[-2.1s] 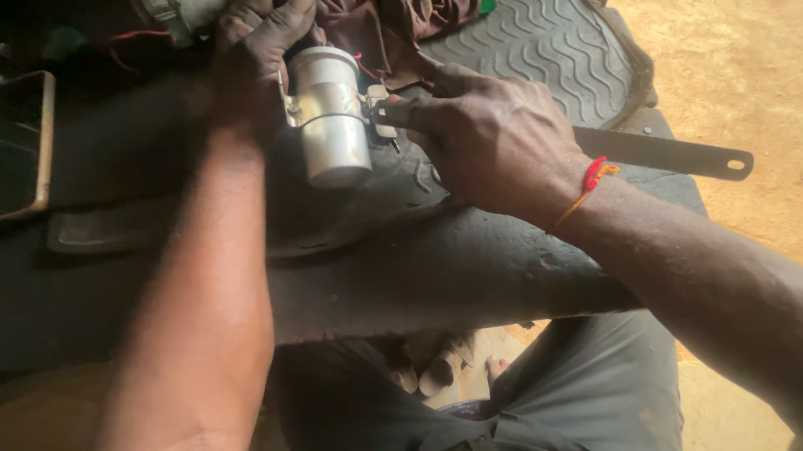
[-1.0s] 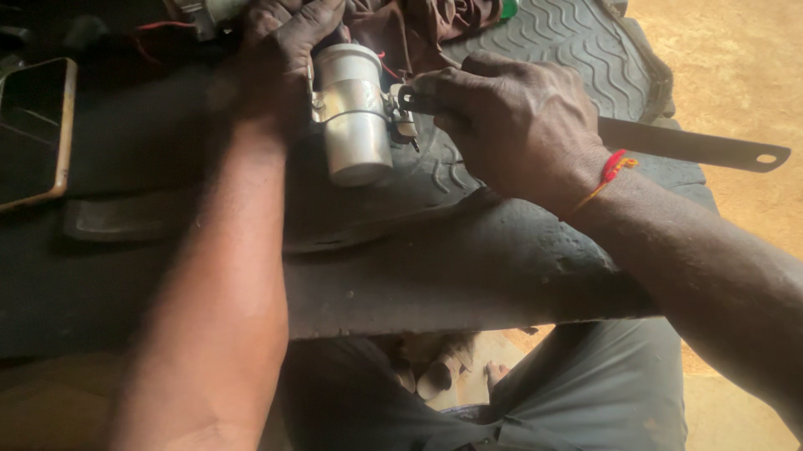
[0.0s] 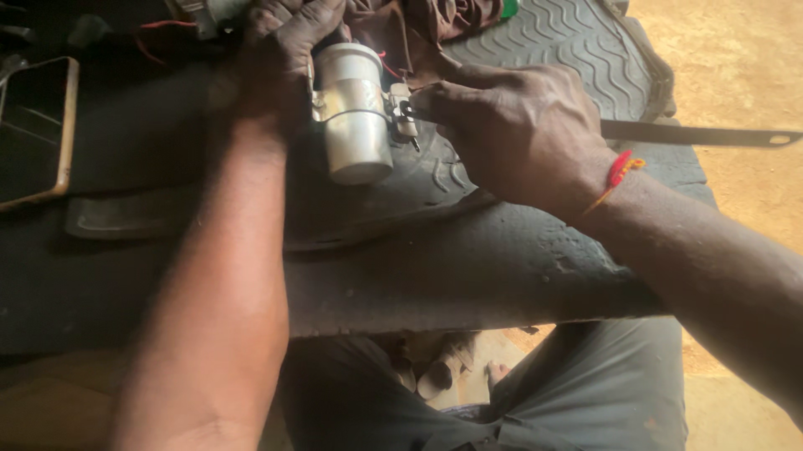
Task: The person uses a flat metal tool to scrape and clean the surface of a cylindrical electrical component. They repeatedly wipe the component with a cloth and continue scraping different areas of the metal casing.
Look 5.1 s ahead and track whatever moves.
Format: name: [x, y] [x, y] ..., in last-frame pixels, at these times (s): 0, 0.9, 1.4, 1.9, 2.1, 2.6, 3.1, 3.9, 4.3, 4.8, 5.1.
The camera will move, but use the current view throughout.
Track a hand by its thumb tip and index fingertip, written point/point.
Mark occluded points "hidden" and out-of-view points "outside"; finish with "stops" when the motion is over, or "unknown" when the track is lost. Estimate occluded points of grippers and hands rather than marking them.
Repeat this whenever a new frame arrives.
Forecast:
flat metal hacksaw blade: [602, 129] [616, 135] [616, 136] [621, 141] [622, 141] [613, 147] [611, 138] [592, 128] [596, 126] [583, 144] [584, 145]
right hand: [448, 115]/[423, 104] [452, 111]/[420, 88] [461, 95]/[427, 80] [455, 109]/[424, 86] [460, 109]/[422, 92] [437, 109]/[414, 83] [441, 104]/[416, 85] [444, 98]/[436, 74] [442, 112]/[441, 94] [434, 105]/[441, 97] [433, 105]/[445, 96]

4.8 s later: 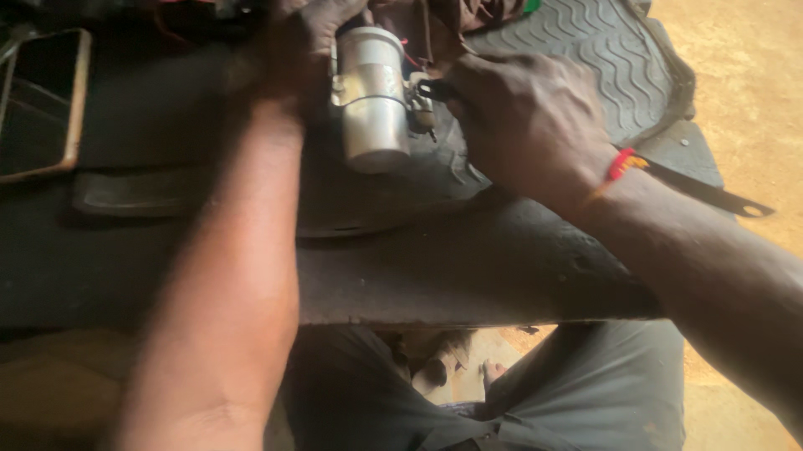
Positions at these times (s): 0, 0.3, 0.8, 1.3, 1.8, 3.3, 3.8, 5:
flat metal hacksaw blade: [596, 148] [597, 149] [599, 160] [607, 150] [627, 160] [656, 129] [594, 130] [594, 130]
reddish-brown cloth rag: [435, 16] [435, 16] [435, 16] [435, 16] [435, 16] [435, 16] outside [498, 33]
left hand: outside/[366, 10] outside/[367, 18] outside/[362, 10] outside/[367, 11] outside/[361, 5] outside outside outside/[365, 2]
right hand: [450, 102]/[458, 94] [450, 102]/[462, 94] [451, 117]/[450, 108] [466, 96]/[455, 61] [464, 105]/[447, 90] [495, 122]/[479, 103] outside [428, 133]/[423, 103]

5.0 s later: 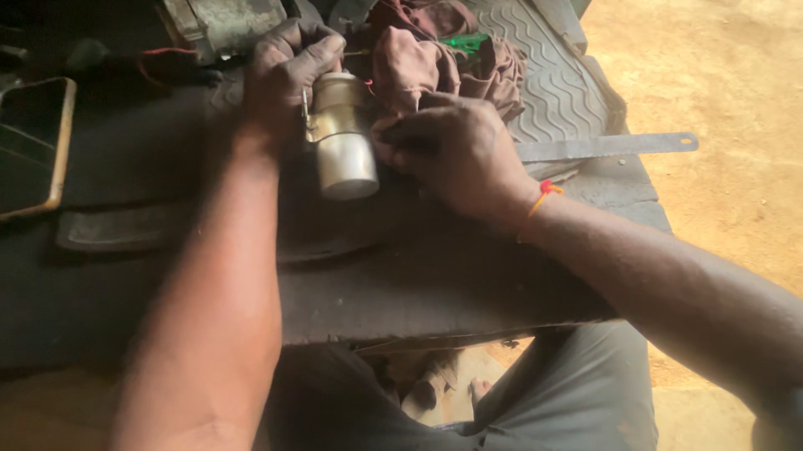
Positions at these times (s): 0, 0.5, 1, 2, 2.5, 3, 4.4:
silver cylindrical ignition coil with bracket: [343, 135] [334, 139] [343, 130] [347, 130] [352, 132] [376, 138] [376, 138]
reddish-brown cloth rag: [439, 73] [418, 76] [427, 70] [433, 75] [448, 80] [492, 83] [481, 85]
left hand: [336, 42]/[337, 47] [335, 36]/[340, 44] [333, 44]/[340, 46] [331, 53]/[343, 52] [329, 51]/[338, 56] [120, 124]/[119, 113] [343, 232]/[349, 206]
right hand: [395, 155]/[390, 130] [390, 137]/[395, 125] [392, 126]/[399, 115] [417, 174]/[396, 138] [406, 157]/[403, 147] [416, 150]/[425, 136] [417, 150]/[425, 137]

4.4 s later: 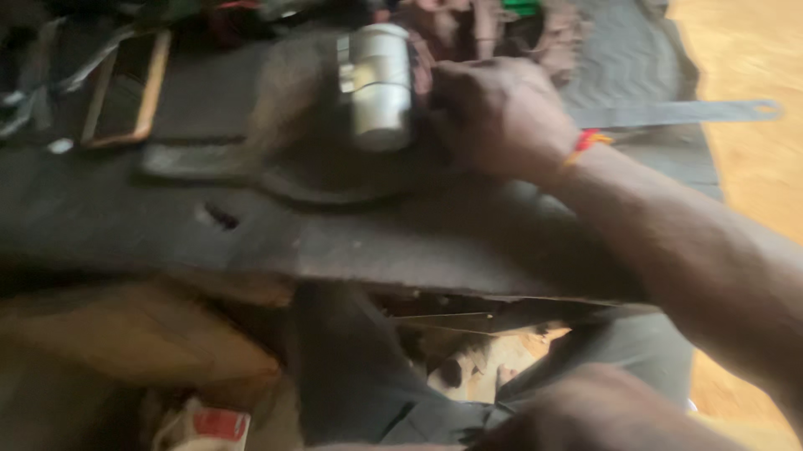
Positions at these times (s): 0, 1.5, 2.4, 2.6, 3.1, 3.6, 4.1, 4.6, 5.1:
silver cylindrical ignition coil with bracket: [381, 86] [376, 102] [376, 96] [370, 108] [379, 104] [372, 104] [371, 101] [380, 101] [383, 99]
flat metal hacksaw blade: [624, 115] [624, 115] [624, 115] [624, 115] [618, 112] [606, 108] [623, 127] [613, 121] [609, 124]
reddish-brown cloth rag: [483, 35] [478, 44] [503, 40] stops
left hand: [333, 164]/[345, 144] [372, 5]/[386, 1] [358, 55]/[388, 28] [358, 65]/[397, 33] [373, 53]/[376, 32] [365, 54]/[374, 36] [366, 46]/[370, 22] [371, 48]/[375, 35] [374, 47]/[369, 47]
right hand: [431, 112]/[441, 100] [481, 33]/[507, 33] [558, 2]/outside [511, 120]/[500, 100] [487, 121]/[466, 87] [478, 112]/[462, 72] [484, 106]/[456, 74] [436, 105]/[441, 102] [444, 100]/[444, 102]

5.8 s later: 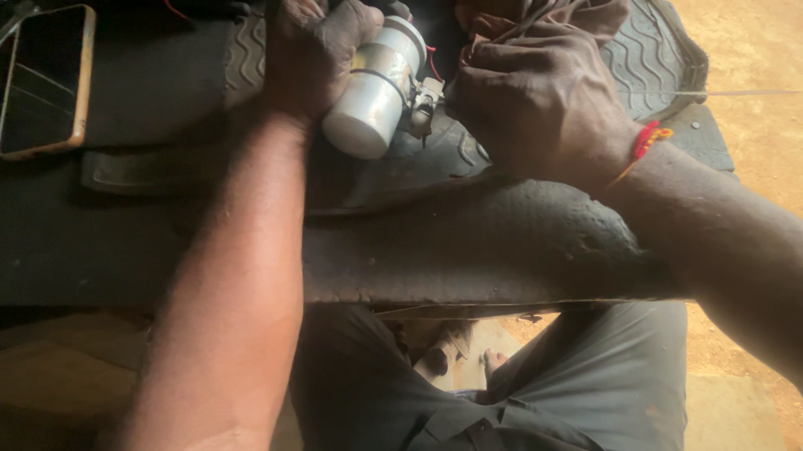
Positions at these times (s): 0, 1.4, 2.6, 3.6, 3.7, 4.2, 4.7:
flat metal hacksaw blade: [627, 93] [601, 71] [603, 96] [610, 108] [606, 111] [606, 110] [614, 101]
left hand: [372, 16]/[382, 19] [371, 15]/[329, 22] [372, 28]/[377, 2] [376, 20]/[392, 17] [371, 17]/[386, 13] [373, 15]/[382, 22] [371, 20]/[385, 22]
right hand: [464, 104]/[470, 102] [451, 108]/[468, 93] [456, 138]/[447, 123] [452, 107]/[470, 106] [448, 111]/[467, 107] [451, 110]/[472, 106] [445, 104]/[466, 101]

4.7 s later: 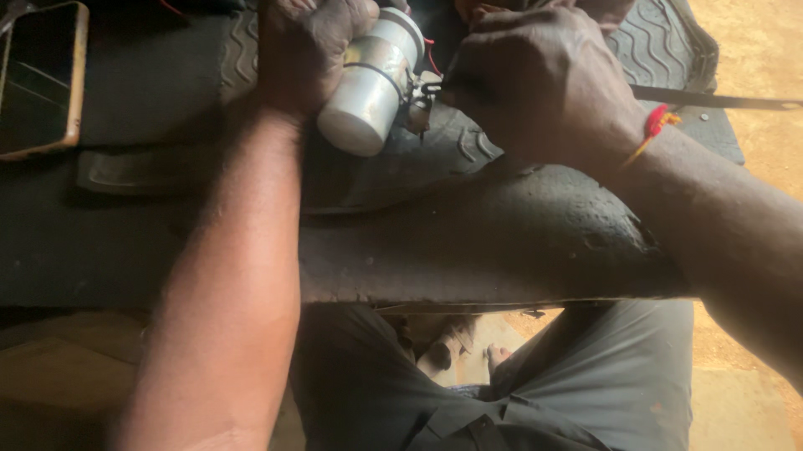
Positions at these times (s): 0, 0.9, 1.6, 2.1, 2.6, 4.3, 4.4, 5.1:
flat metal hacksaw blade: [615, 93] [625, 86] [620, 86] [610, 73] [615, 69] [620, 96] [620, 98] [640, 98]
left hand: [362, 11]/[377, 14] [371, 12]/[365, 25] [364, 7]/[376, 11] [365, 10]/[377, 25] [363, 5]/[376, 9] [369, 16]/[373, 12] [366, 11]/[376, 9] [364, 12]/[380, 8]
right hand: [440, 99]/[462, 95] [460, 90]/[467, 88] [443, 106]/[464, 99] [449, 105]/[468, 101] [452, 101]/[465, 94] [452, 99]/[450, 99] [448, 106]/[455, 103] [470, 91]/[468, 87]

